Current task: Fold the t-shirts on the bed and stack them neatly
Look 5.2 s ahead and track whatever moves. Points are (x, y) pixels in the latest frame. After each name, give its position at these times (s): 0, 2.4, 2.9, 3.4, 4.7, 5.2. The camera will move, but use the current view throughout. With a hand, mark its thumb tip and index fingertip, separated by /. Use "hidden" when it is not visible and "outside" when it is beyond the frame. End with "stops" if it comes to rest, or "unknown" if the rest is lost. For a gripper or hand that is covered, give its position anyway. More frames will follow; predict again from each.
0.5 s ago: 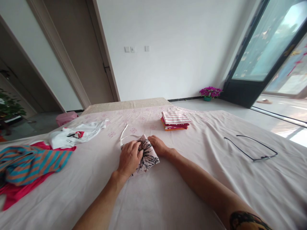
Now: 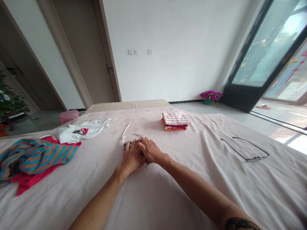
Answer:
pale pink shirt with black print: (136, 152) (135, 155) (134, 142) (135, 145) hidden hidden
right hand: (140, 147)/(137, 144) (143, 151)/(144, 140) (150, 139)/(147, 141) (149, 140)/(147, 139) unknown

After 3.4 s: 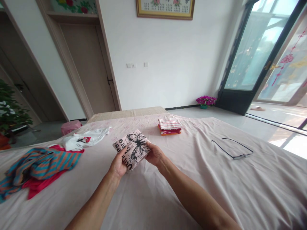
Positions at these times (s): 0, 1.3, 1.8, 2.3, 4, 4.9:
pale pink shirt with black print: (133, 148) hidden hidden hidden (169, 122) (168, 122)

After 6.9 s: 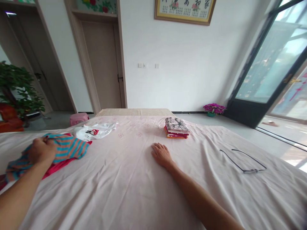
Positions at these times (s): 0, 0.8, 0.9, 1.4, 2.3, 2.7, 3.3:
teal and orange striped t-shirt: (58, 149) (116, 159) (116, 159) (116, 158) (128, 158) (130, 155) (135, 150)
left hand: (58, 136)/(56, 139) (103, 153)/(101, 150) (103, 154)/(102, 151) (104, 154)/(103, 151) (110, 148)/(109, 147) (110, 142)/(110, 143) (102, 133)/(100, 134)
right hand: (153, 152)/(151, 147) (155, 147)/(153, 150) (155, 147)/(154, 150) (154, 148)/(153, 151) (160, 138)/(159, 139) (163, 133)/(164, 134) (163, 122)/(164, 122)

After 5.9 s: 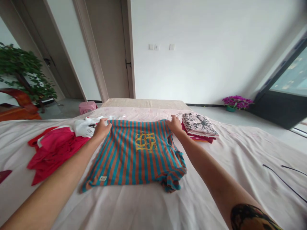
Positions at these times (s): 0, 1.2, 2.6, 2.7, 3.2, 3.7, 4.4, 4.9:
teal and orange striped t-shirt: (135, 153) (138, 153) (140, 155) (139, 155) (135, 158) (136, 160) (135, 158) (138, 156)
left hand: (111, 124)/(110, 120) (111, 162)/(113, 153) (111, 161)/(113, 153) (111, 161)/(113, 153) (97, 188)/(102, 179) (86, 188)/(91, 187) (117, 134)/(118, 135) (122, 134)/(120, 129)
right hand: (169, 121)/(172, 116) (183, 164)/(178, 158) (186, 159)/(184, 150) (187, 158)/(185, 150) (184, 186)/(171, 177) (189, 191)/(191, 193) unknown

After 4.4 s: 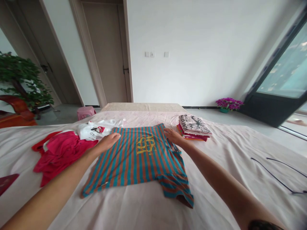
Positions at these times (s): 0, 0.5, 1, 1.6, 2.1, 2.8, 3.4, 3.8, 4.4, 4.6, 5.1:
left hand: (120, 135)/(121, 137) (123, 137)/(121, 132) (123, 137)/(121, 132) (121, 136)/(120, 133) (120, 136)/(120, 133) (120, 136)/(119, 133) (121, 136)/(120, 132) (123, 137)/(122, 133) (110, 155)/(111, 147) (109, 158)/(110, 150) (110, 179)/(116, 165)

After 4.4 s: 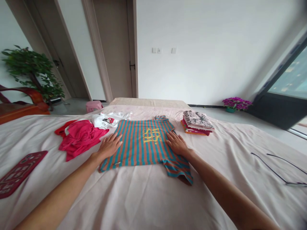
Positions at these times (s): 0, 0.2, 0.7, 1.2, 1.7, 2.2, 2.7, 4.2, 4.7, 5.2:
teal and orange striped t-shirt: (143, 142) (143, 142) (143, 142) (149, 143) (148, 143) (145, 135) stops
left hand: (120, 142)/(121, 135) (120, 143)/(121, 137) (121, 160)/(126, 149) (123, 159)/(125, 152) (105, 167)/(112, 164) (117, 137)/(116, 135) (118, 139)/(115, 132) (119, 137)/(119, 132) (119, 136)/(119, 131) (147, 148)/(148, 140)
right hand: (167, 140)/(168, 133) (165, 142)/(166, 134) (170, 149)/(167, 141) (193, 175)/(183, 169) (187, 168)/(182, 168) (176, 125)/(176, 129) (178, 141)/(176, 133) (174, 129)/(175, 128) (167, 142)/(166, 133) (156, 150)/(155, 140)

